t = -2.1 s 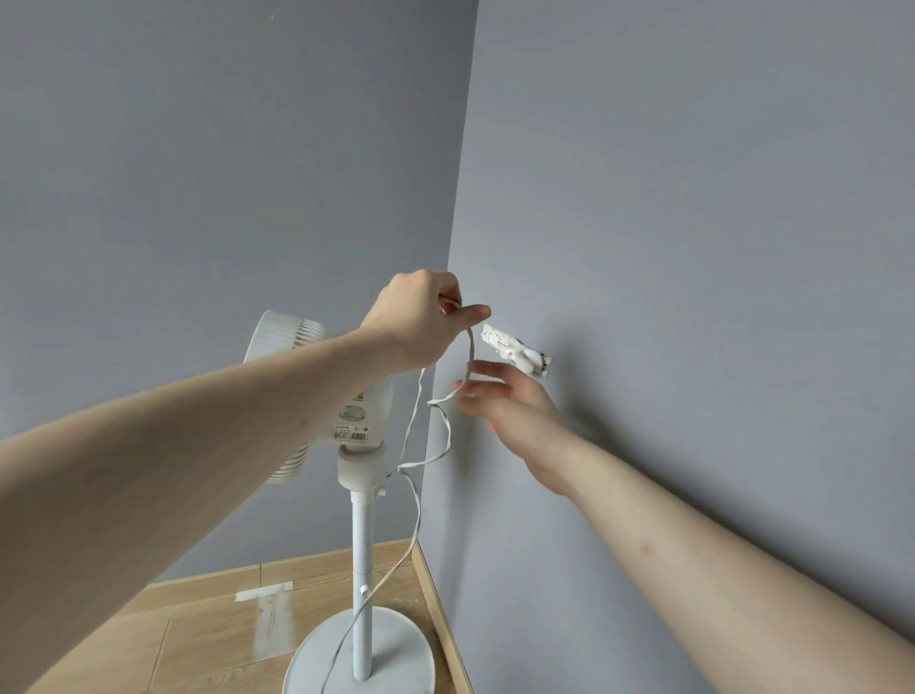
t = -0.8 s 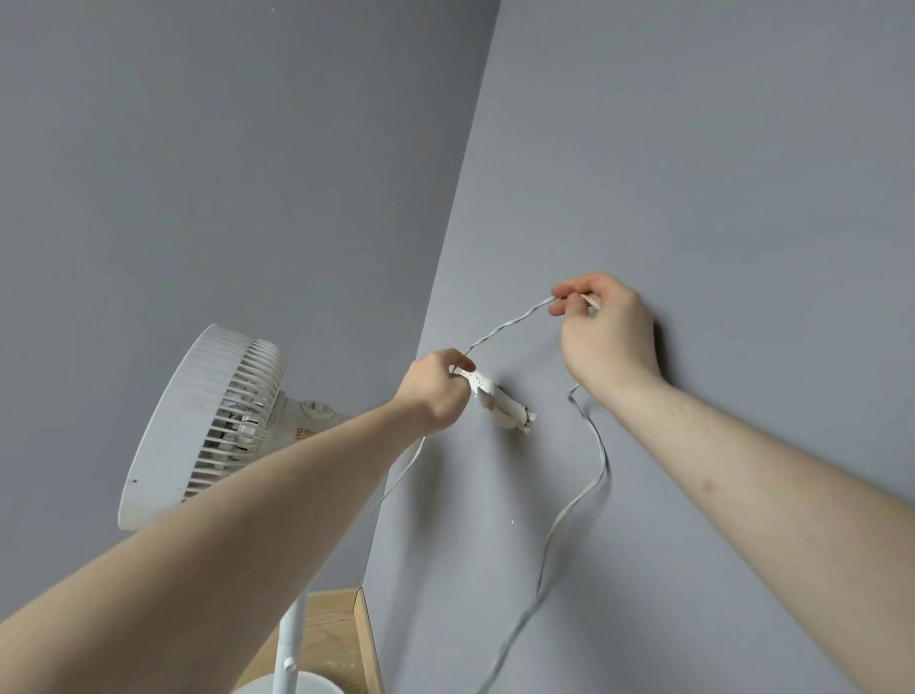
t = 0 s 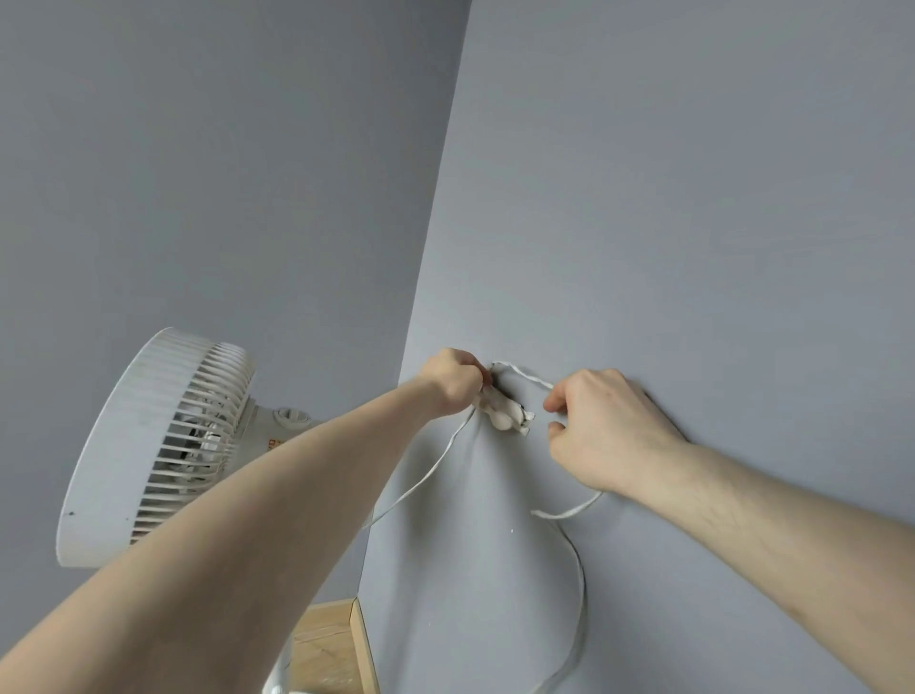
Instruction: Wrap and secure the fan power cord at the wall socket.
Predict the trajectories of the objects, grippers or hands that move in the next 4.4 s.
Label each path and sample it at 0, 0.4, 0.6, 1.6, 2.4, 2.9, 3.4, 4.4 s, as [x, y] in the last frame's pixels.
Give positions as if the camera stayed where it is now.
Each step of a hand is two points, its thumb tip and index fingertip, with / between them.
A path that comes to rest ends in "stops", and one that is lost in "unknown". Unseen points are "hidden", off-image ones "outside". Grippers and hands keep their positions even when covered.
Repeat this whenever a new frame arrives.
white fan power cord: [529, 376] [546, 430] [541, 444] [477, 451] [455, 431] [448, 426] [459, 356] [484, 318]
left hand: [463, 381]/[489, 383] [476, 391]/[506, 391] [480, 398]/[502, 401] [441, 393]/[461, 378] [432, 456]/[455, 457] [419, 450]/[437, 422] [438, 339]/[435, 332] [471, 277]/[465, 279]
right hand: [561, 423]/[553, 416] [592, 510]/[574, 529] [583, 542]/[566, 562] [450, 484]/[468, 450] [449, 450]/[460, 414] [453, 461]/[456, 422] [489, 431]/[469, 394] [493, 465]/[492, 402]

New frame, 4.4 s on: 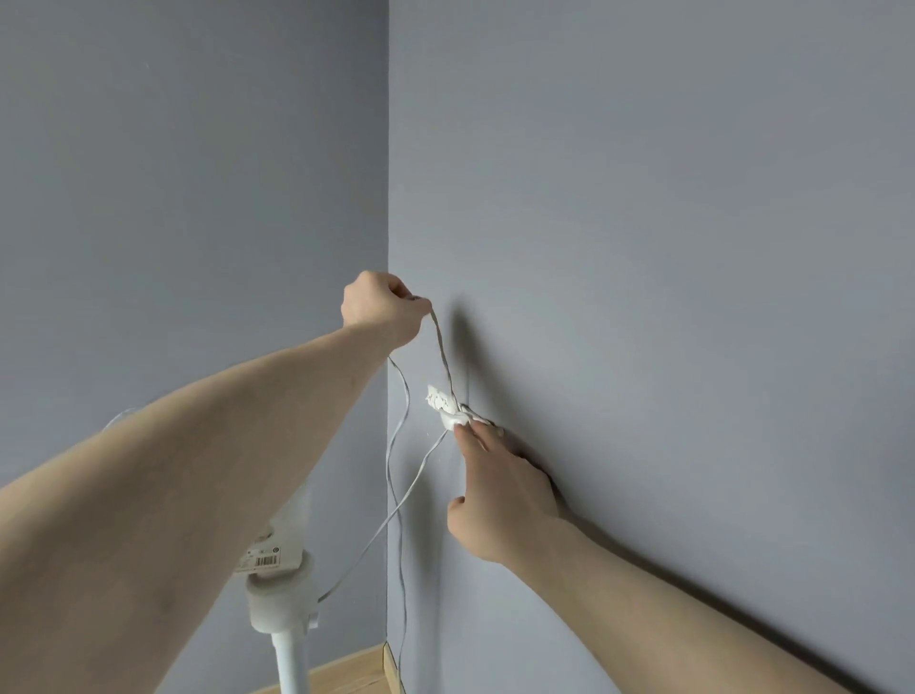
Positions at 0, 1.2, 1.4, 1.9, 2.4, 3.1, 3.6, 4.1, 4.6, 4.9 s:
white fan power cord: [440, 343] [410, 178] [395, 168] [396, 197] [453, 150] [517, 330] [525, 391] [523, 452] [532, 461] [523, 467]
left hand: [420, 306]/[414, 309] outside outside outside/[285, 93] outside [542, 143]/[518, 260] [430, 467]/[446, 400] [446, 454]/[472, 401] [456, 438]/[508, 437] [440, 424]/[483, 418]
right hand: [466, 492]/[458, 426] [477, 505]/[476, 438] [474, 488]/[473, 440] [458, 496]/[456, 427] [475, 494]/[479, 439] [557, 343]/[520, 308] [596, 394]/[557, 372] [540, 544]/[522, 477] [521, 548]/[518, 477] [511, 556]/[514, 481]

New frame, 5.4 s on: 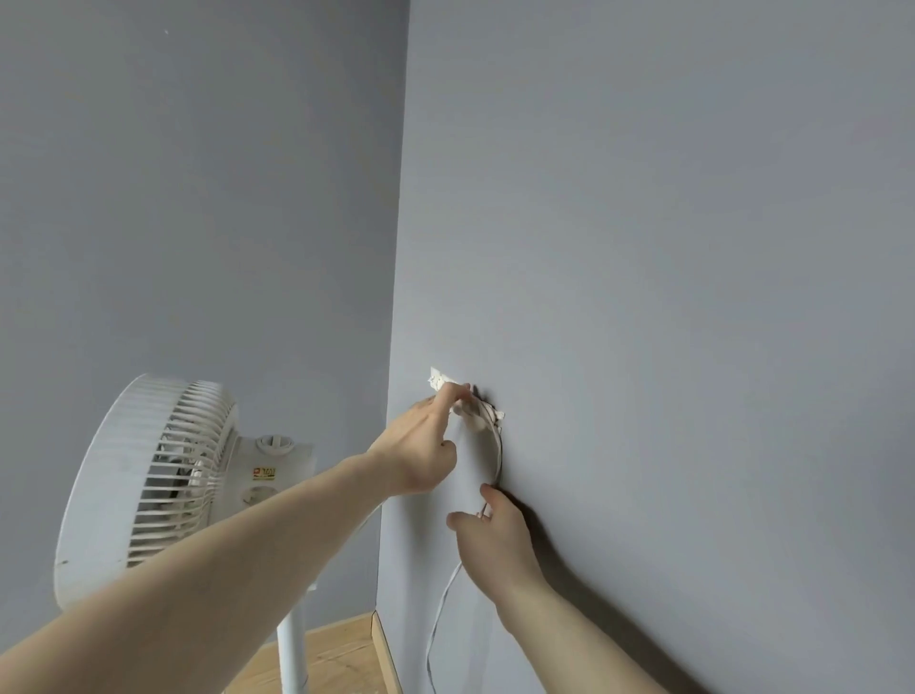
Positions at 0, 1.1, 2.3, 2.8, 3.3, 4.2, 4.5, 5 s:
white fan power cord: [499, 458] [432, 435] [443, 371] [456, 366] [450, 360] [457, 349] [461, 355] [450, 353]
left hand: [432, 445]/[467, 395] [406, 480]/[436, 462] [434, 350]/[447, 352] [453, 349]/[465, 325] [445, 332]/[448, 318] [457, 339]/[463, 319] [459, 342]/[470, 323] [451, 336]/[464, 320]
right hand: [457, 516]/[483, 479] [425, 470]/[414, 448] [464, 459]/[449, 393] [460, 453]/[451, 398] [466, 449]/[455, 403] [457, 442]/[451, 388] [450, 446]/[460, 400] [454, 439]/[450, 398]

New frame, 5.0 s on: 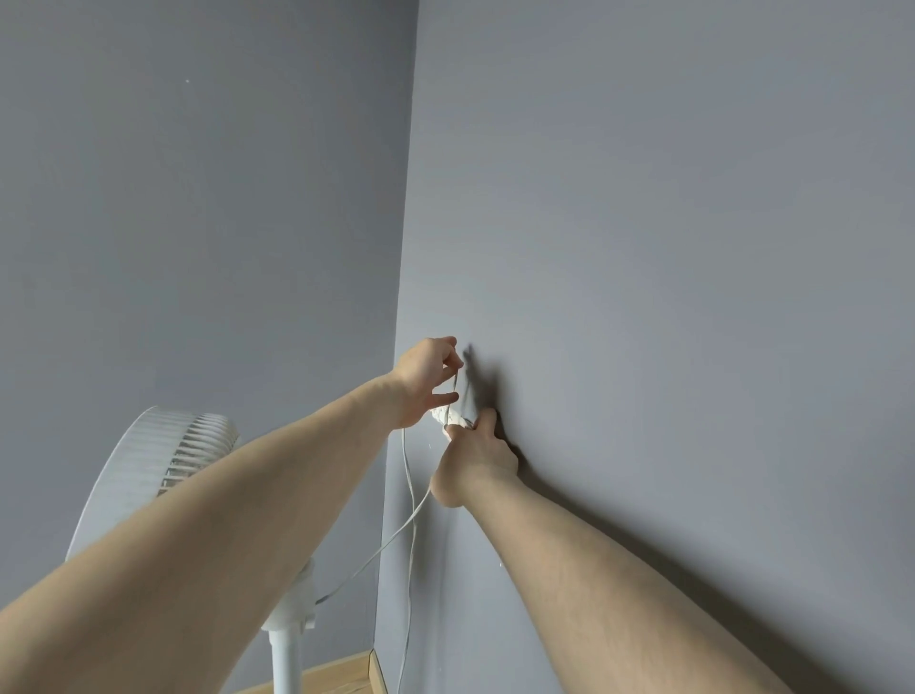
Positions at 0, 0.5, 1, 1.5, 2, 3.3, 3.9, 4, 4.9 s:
white fan power cord: [453, 386] [466, 381] [452, 373] [452, 338] [471, 303] [498, 295] [532, 387] [508, 375] [529, 494]
left hand: [455, 369]/[467, 353] [447, 361]/[465, 339] [425, 325]/[418, 327] [426, 261]/[432, 252] [474, 160]/[476, 173] [475, 218]/[529, 214] [407, 395]/[446, 374] [389, 418]/[429, 396] [439, 477]/[485, 422]
right hand: [457, 474]/[453, 430] [451, 482]/[454, 434] [480, 527]/[479, 443] [484, 532]/[487, 444] [484, 523]/[471, 445] [512, 377]/[498, 338] [545, 358]/[530, 329] [547, 363]/[541, 341] [523, 571]/[519, 507]

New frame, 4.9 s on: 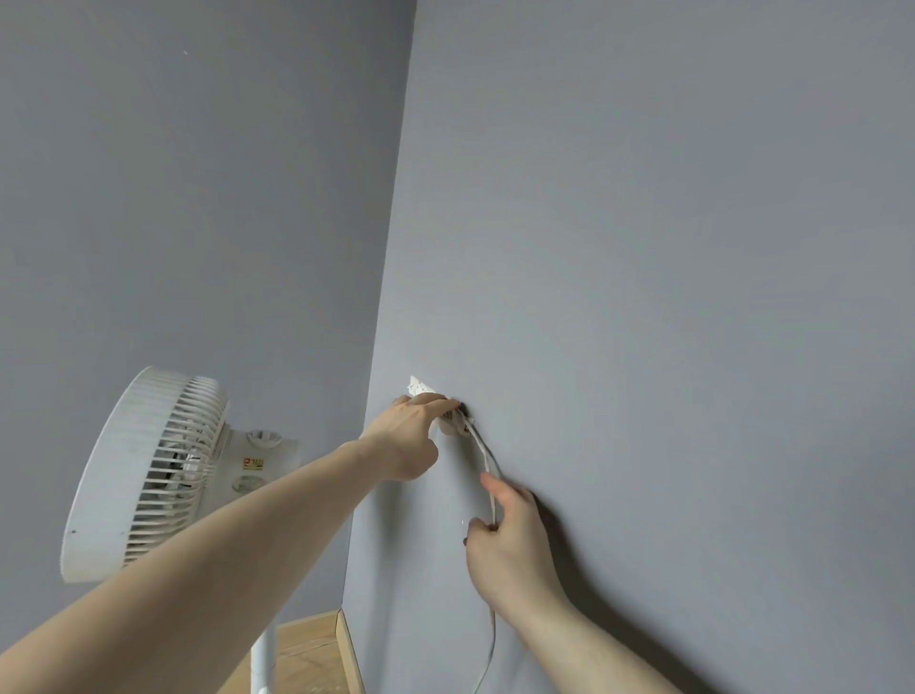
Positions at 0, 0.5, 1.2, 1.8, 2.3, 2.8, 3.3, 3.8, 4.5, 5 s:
white fan power cord: [488, 458] [471, 463] [446, 457] [412, 455] [383, 473] [418, 369] [424, 343] [442, 318] [479, 273] [529, 338]
left hand: [412, 442]/[454, 398] [405, 442]/[458, 407] [388, 415]/[413, 391] [385, 475]/[409, 477] [375, 414]/[392, 396] [399, 349]/[405, 337] [396, 291]/[392, 287] [425, 256]/[426, 248] [475, 167]/[461, 157] [511, 268]/[491, 273]
right hand: [477, 517]/[478, 467] [437, 520]/[452, 487] [420, 483]/[420, 470] [420, 447]/[412, 442] [420, 459]/[436, 437] [433, 462]/[450, 431] [449, 476]/[467, 441] [446, 479]/[462, 441] [439, 495]/[450, 460] [470, 452]/[480, 429]

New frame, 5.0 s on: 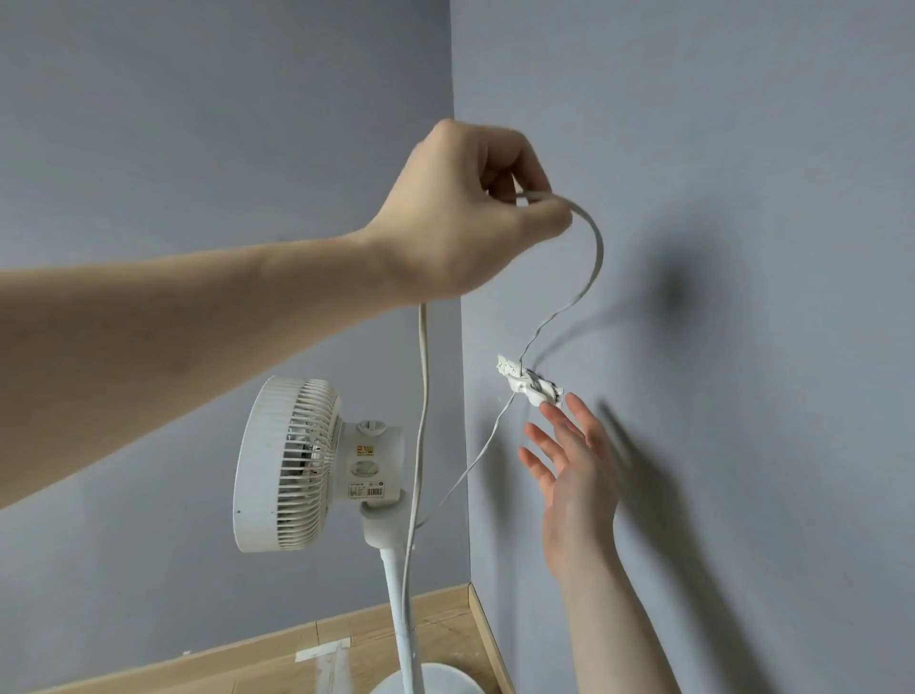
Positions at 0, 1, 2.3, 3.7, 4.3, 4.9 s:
white fan power cord: [589, 283] [572, 393] [565, 458] [508, 434] [489, 378] [508, 337]
left hand: [557, 211]/[535, 221] [486, 436]/[502, 375] [494, 418]/[539, 384] [473, 462]/[495, 456] [464, 383]/[476, 366] [477, 335]/[504, 305]
right hand: [554, 418]/[563, 394] [603, 452]/[586, 412] [522, 504]/[554, 483] [494, 455]/[503, 429] [510, 438]/[516, 412] [520, 438]/[527, 406]

